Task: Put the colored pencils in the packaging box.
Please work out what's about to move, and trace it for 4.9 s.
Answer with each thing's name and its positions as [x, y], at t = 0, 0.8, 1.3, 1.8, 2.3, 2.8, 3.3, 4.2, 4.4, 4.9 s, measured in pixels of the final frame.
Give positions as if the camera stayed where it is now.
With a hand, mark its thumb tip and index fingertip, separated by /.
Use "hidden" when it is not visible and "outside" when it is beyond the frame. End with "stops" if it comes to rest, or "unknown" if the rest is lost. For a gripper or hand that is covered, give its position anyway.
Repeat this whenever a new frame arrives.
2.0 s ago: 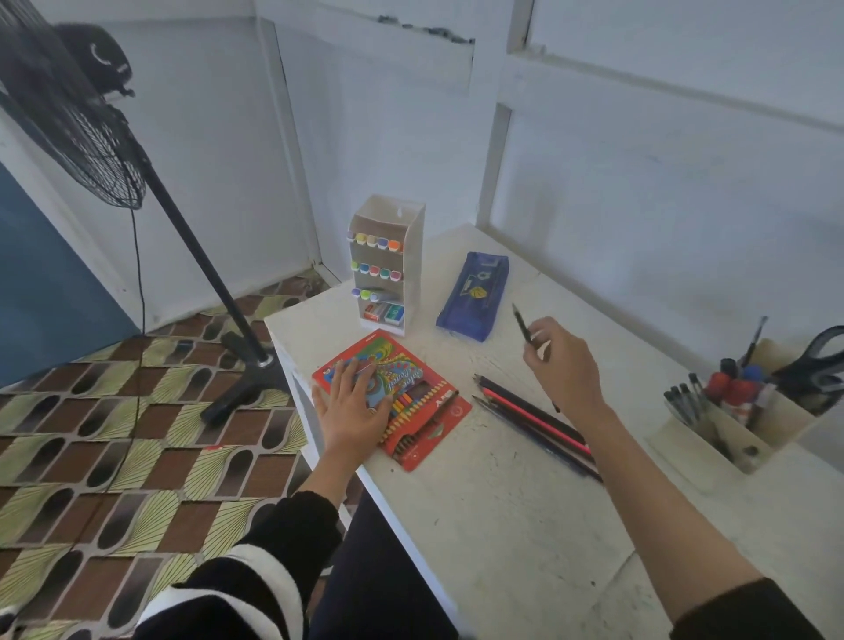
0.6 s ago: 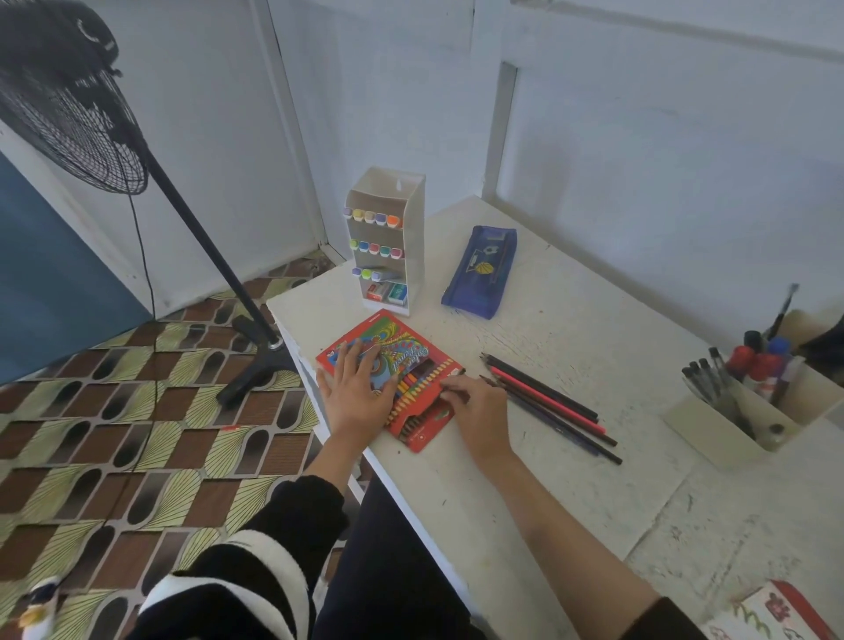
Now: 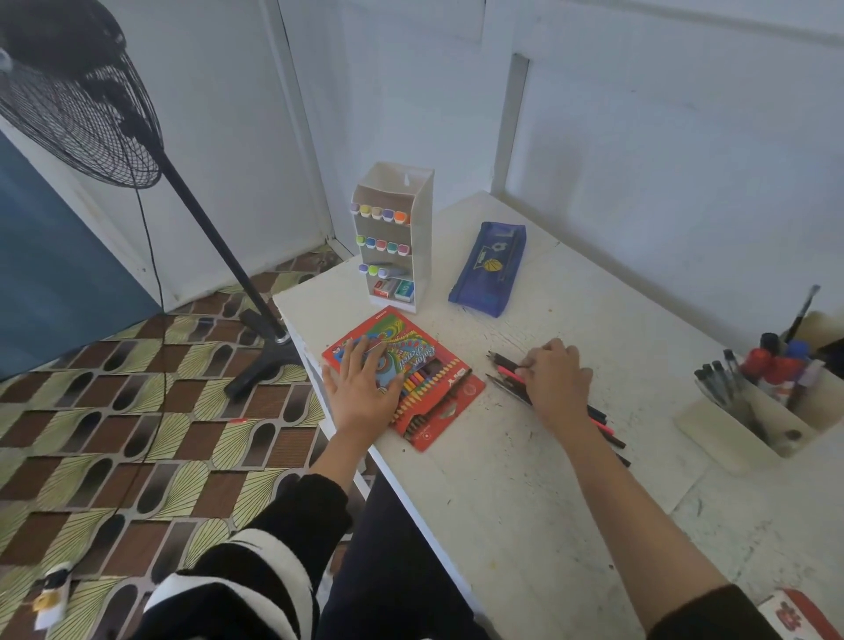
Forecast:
dark brown pencil: [541, 385] [528, 367] [476, 402] [464, 391] [460, 385] hidden hidden hidden hidden hidden
black pencil: [549, 385] [549, 385] [549, 385] [549, 385] [549, 385] [545, 391] [549, 356] [463, 385] [463, 386] hidden
right hand: [521, 364]/[523, 360] [565, 360]/[577, 350] [483, 416]/[481, 408] [473, 402]/[468, 392] [467, 387]/[458, 374] [530, 385]/[539, 382] [563, 343]/[572, 323] [455, 387]/[457, 381] [472, 395]/[465, 384] [537, 384]/[541, 370]

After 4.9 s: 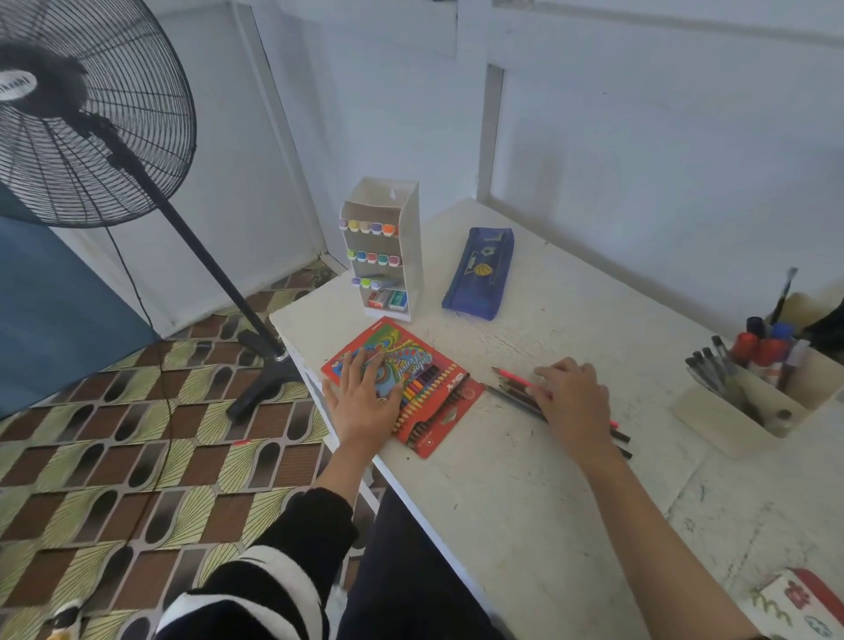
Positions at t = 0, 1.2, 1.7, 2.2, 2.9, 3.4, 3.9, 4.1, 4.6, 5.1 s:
red pencil: [551, 396] [506, 385] [460, 385] hidden hidden hidden hidden hidden hidden hidden
brown pencil: [567, 412] [567, 412] [567, 412] [558, 405] [531, 381] [484, 396] [470, 397] hidden hidden hidden
right hand: [534, 384]/[537, 369] [517, 387]/[508, 379] [453, 403]/[458, 392] [539, 385]/[540, 382] [572, 371]/[565, 367] [487, 407]/[487, 387] [476, 401]/[468, 389] [489, 387]/[487, 378] [535, 407]/[535, 406] [549, 409]/[548, 411]

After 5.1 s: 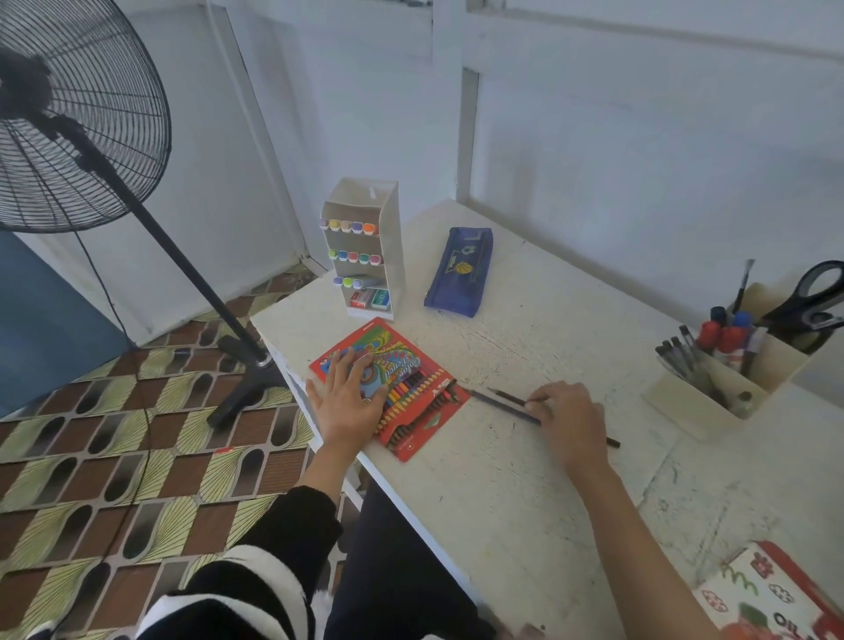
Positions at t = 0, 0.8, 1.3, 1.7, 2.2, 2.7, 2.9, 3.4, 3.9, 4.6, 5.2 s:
brownish-black pencil: [554, 417] [526, 396] [476, 418] [470, 419] [439, 400] [445, 406] [441, 395] hidden hidden hidden hidden
dark gray pencil: [524, 414] [524, 414] [524, 414] [524, 414] [524, 414] [524, 414] [524, 414] [524, 413] [529, 370] [482, 399] [456, 413]
right hand: [530, 401]/[529, 403] [559, 396]/[561, 394] [483, 433]/[485, 427] [486, 434]/[477, 422] [453, 432]/[437, 407] [457, 412]/[450, 404] [444, 397]/[453, 391] [510, 407]/[510, 402] [558, 364]/[562, 353] [505, 406]/[502, 400] [454, 418]/[455, 407]

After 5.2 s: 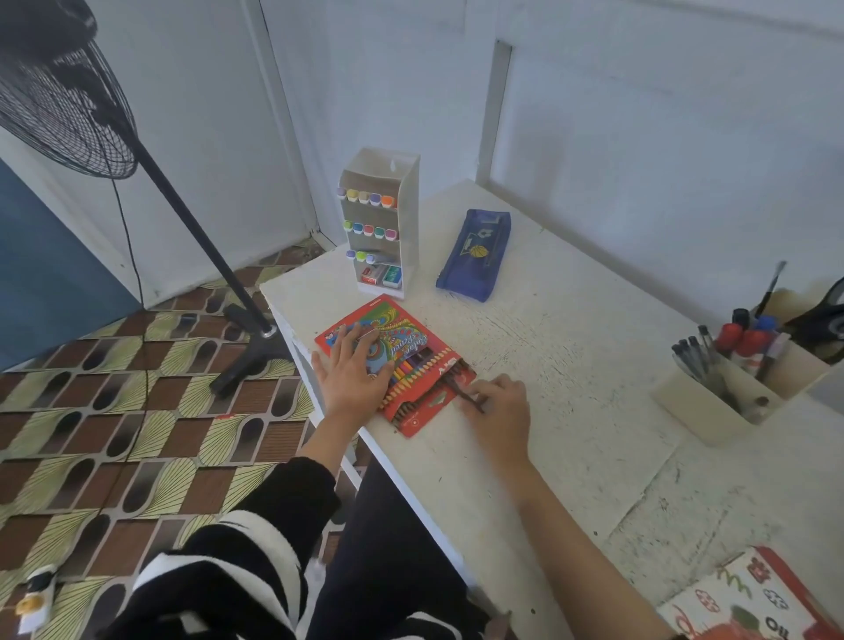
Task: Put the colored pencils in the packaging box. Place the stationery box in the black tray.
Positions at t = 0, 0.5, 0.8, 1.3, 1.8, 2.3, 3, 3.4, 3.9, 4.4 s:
red colored pencil box: [394, 364] [394, 364] [394, 364] [459, 376] [479, 394] [549, 348] [550, 350] [533, 352] [481, 372] [481, 372]
left hand: [390, 356]/[373, 327] [390, 355]/[375, 328] [392, 357]/[378, 329] [453, 358]/[432, 370] [485, 361]/[467, 353] [520, 330]/[516, 316] [517, 346]/[524, 339] [501, 325]/[501, 325] [435, 343]/[442, 334] [636, 529]/[671, 564]
right hand: [459, 401]/[460, 390] [465, 402]/[465, 392] [446, 377]/[477, 376] [542, 385]/[545, 391] [527, 398]/[563, 372] [593, 354]/[624, 310] [589, 374]/[621, 331] [577, 356]/[649, 307] [511, 414]/[542, 381] outside

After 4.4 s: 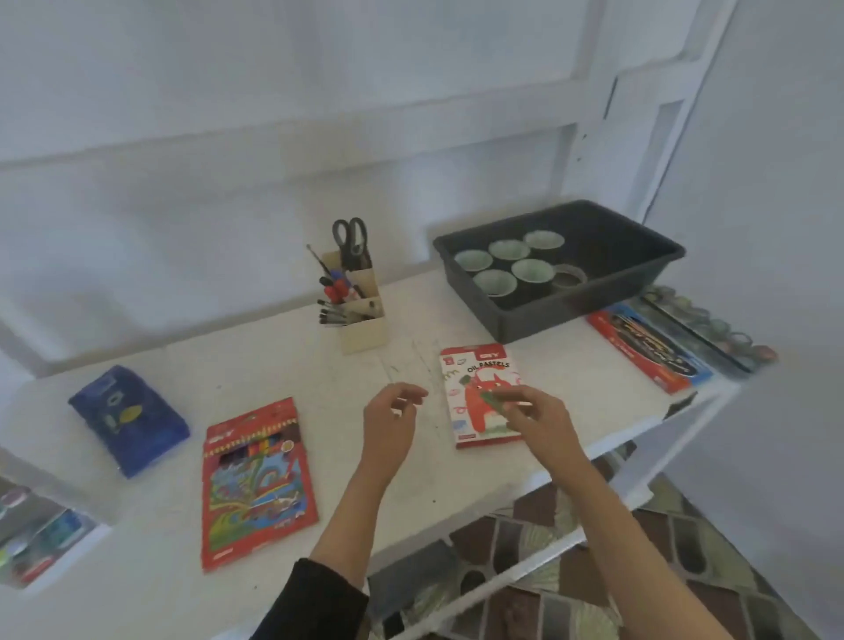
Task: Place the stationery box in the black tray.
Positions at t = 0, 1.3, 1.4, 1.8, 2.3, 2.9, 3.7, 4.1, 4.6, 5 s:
clear case of paint pots: [703, 330] [802, 296] [823, 272] [761, 174] [627, 212] [606, 248] [618, 242] stops
blue and red watercolor box: [648, 347] [648, 347] [648, 347] [648, 347] [648, 347] [648, 347] [648, 347] [650, 342] [709, 292] [650, 226]
left hand: [406, 406]/[426, 396] [732, 288]/[706, 273] [764, 260]/[728, 239] [727, 190]/[697, 175] [598, 212]/[584, 198] [595, 243]/[581, 244] [634, 329]/[608, 329] [665, 351]/[619, 350] [710, 325]/[658, 294] [642, 252]/[600, 232]
right hand: [502, 402]/[492, 391] [806, 344]/[820, 316] [825, 327]/[841, 297] [779, 193]/[787, 177] [626, 214]/[613, 209] [619, 220]/[609, 207] [625, 225]/[615, 210] [636, 244]/[626, 220] [634, 241]/[625, 220] [640, 230]/[625, 220]

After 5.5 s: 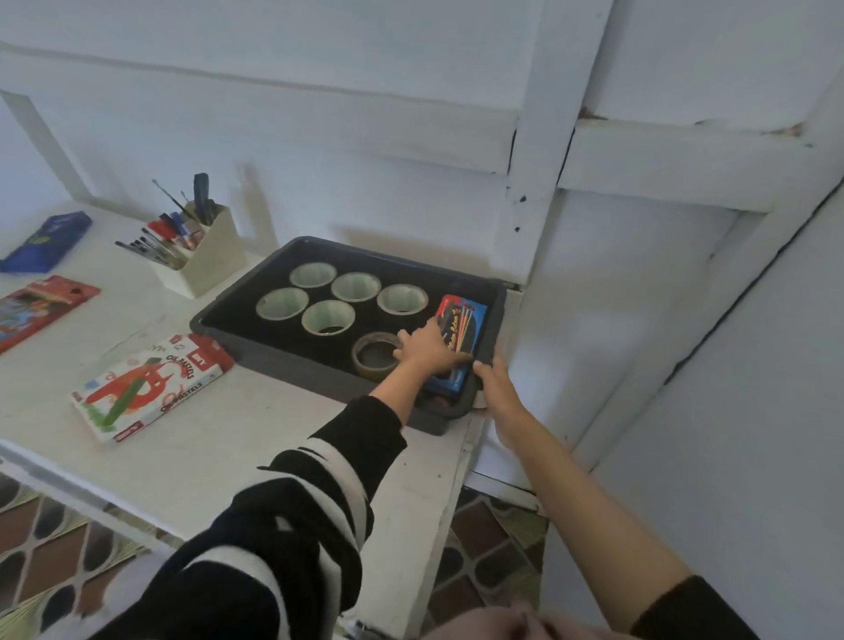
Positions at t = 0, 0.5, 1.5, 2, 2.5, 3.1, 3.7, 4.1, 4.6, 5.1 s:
red colored pencil box: [33, 309] [33, 309] [33, 309] [33, 309] [33, 309] [33, 309] [33, 309] [33, 309] [33, 309] [27, 327]
blue and red watercolor box: [454, 343] [432, 342] [386, 342] [386, 342] [386, 342] [386, 342] [386, 342] [386, 342] hidden hidden
oil pastels box: [150, 385] [150, 385] [107, 366] [207, 281] [455, 334] [458, 344] [460, 340] [476, 331] [476, 331] hidden
left hand: [467, 351]/[439, 326] [352, 303]/[364, 286] [43, 365]/[52, 367] [137, 283]/[136, 264] [397, 325]/[403, 314] [402, 377]/[418, 324] [405, 343]/[402, 308] [317, 300]/[324, 287] [22, 299]/[34, 291] outside
right hand: [475, 365]/[477, 341] [430, 339]/[428, 308] [79, 381]/[99, 351] [178, 284]/[180, 258] [418, 319]/[445, 309] [425, 364]/[440, 332] [422, 355]/[442, 321] [375, 327]/[374, 301] [80, 330]/[60, 316] [6, 333]/[55, 316]

